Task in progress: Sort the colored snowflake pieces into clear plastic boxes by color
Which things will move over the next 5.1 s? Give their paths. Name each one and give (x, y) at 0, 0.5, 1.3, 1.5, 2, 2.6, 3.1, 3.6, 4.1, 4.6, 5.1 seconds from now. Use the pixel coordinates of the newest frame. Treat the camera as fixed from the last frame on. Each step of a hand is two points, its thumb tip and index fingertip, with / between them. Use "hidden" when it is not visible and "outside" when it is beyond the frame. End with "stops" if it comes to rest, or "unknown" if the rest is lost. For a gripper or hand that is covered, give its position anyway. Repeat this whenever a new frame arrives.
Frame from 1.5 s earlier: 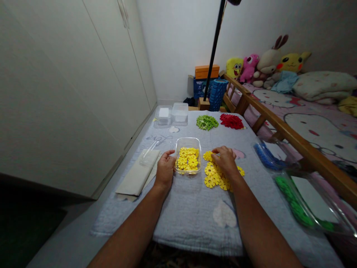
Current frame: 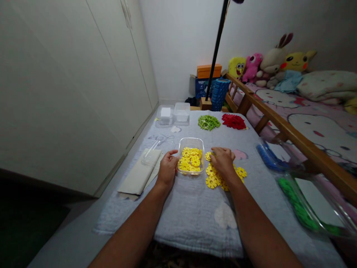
yellow snowflake piece: (209, 156) (209, 158) (200, 155) (198, 156) hidden hidden hidden hidden hidden hidden hidden
yellow snowflake piece: hidden hidden hidden hidden (209, 157) (210, 156) (196, 156) hidden hidden hidden hidden
right hand: (212, 155)/(210, 150) (214, 156)/(211, 155) (205, 152)/(204, 154) (203, 153)/(201, 154) (215, 149)/(213, 149) (213, 154)/(210, 154) (202, 155)/(200, 155) (218, 147)/(214, 147) (218, 158)/(216, 156) (225, 161)/(223, 160) (222, 158)/(219, 157)

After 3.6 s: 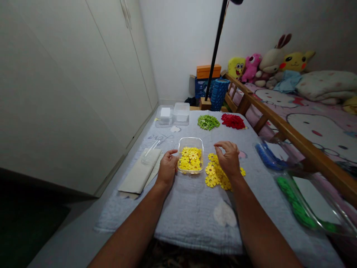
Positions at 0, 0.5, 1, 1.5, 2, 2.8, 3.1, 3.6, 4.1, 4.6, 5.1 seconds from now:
pile of yellow snowflake pieces: (219, 173) (219, 173) (219, 173) (219, 173) (219, 173) (219, 173) (219, 173) (219, 173) (217, 170) (213, 159) (216, 164)
yellow snowflake piece: hidden hidden (220, 160) (218, 157) (215, 150) hidden hidden hidden hidden hidden hidden
right hand: (217, 147)/(213, 147) (217, 157)/(215, 156) (224, 160)/(222, 159) (221, 157)/(219, 156) (219, 149)/(218, 150) (221, 145)/(218, 144) (237, 160)/(235, 160) (231, 161)/(229, 158) (210, 185)/(219, 162) (208, 166)/(213, 153) (211, 156)/(209, 157)

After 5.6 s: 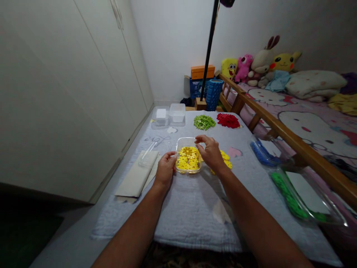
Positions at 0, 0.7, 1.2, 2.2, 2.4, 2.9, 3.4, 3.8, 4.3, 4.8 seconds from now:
yellow snowflake piece: hidden (204, 154) (199, 149) hidden hidden hidden hidden hidden hidden hidden
yellow snowflake piece: hidden hidden hidden hidden (207, 154) (204, 154) (191, 157) hidden hidden hidden
yellow snowflake piece: hidden hidden hidden hidden hidden hidden hidden hidden (208, 157) (204, 148)
right hand: (199, 145)/(195, 140) (206, 155)/(205, 154) (204, 149)/(201, 149) (210, 151)/(208, 148) (204, 158)/(203, 154) (207, 153)/(207, 155) (195, 155)/(194, 155) (211, 148)/(207, 147) (207, 160)/(205, 157) (209, 147)/(208, 148)

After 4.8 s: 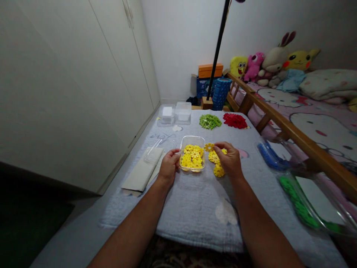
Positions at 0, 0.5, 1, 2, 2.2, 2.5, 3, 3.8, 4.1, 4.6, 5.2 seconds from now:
yellow snowflake piece: hidden hidden (214, 155) (208, 150) (200, 153) hidden hidden hidden hidden hidden hidden
yellow snowflake piece: hidden hidden hidden hidden hidden hidden (220, 153) (205, 145) (195, 147) hidden hidden
right hand: (214, 147)/(213, 148) (218, 147)/(216, 146) (215, 160)/(213, 154) (211, 149)/(211, 149) (206, 152)/(204, 151) (212, 149)/(209, 145) (218, 155)/(218, 152) (209, 145)/(209, 146) (203, 142)/(201, 140) (213, 156)/(211, 151) (216, 148)/(215, 149)

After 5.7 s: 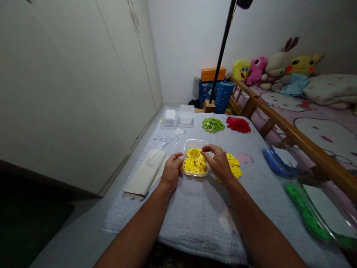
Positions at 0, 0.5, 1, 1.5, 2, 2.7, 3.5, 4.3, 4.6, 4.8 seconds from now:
yellow snowflake piece: hidden hidden (221, 156) (213, 150) hidden hidden hidden hidden hidden hidden
yellow snowflake piece: hidden hidden hidden hidden hidden (219, 157) (203, 154) hidden hidden hidden
right hand: (204, 152)/(203, 151) (227, 151)/(225, 149) (221, 157)/(221, 154) (218, 150)/(218, 149) (209, 154)/(205, 150) (221, 158)/(222, 155) (204, 158)/(204, 151) (233, 152)/(233, 151) (231, 156)/(231, 154) (230, 151)/(228, 151)

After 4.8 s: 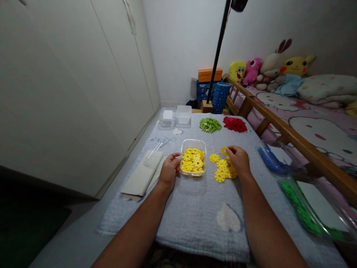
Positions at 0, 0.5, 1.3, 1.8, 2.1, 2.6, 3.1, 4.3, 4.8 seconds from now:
yellow snowflake piece: (224, 151) (201, 153) hidden hidden hidden hidden hidden hidden hidden
yellow snowflake piece: hidden hidden (216, 156) (211, 151) (202, 149) hidden hidden hidden hidden
right hand: (226, 150)/(224, 150) (206, 151)/(205, 151) (216, 158)/(216, 155) (215, 149)/(216, 149) (206, 148)/(206, 148) (218, 152)/(217, 150) (215, 158)/(215, 158) (224, 145)/(222, 143) (232, 159)/(231, 159)

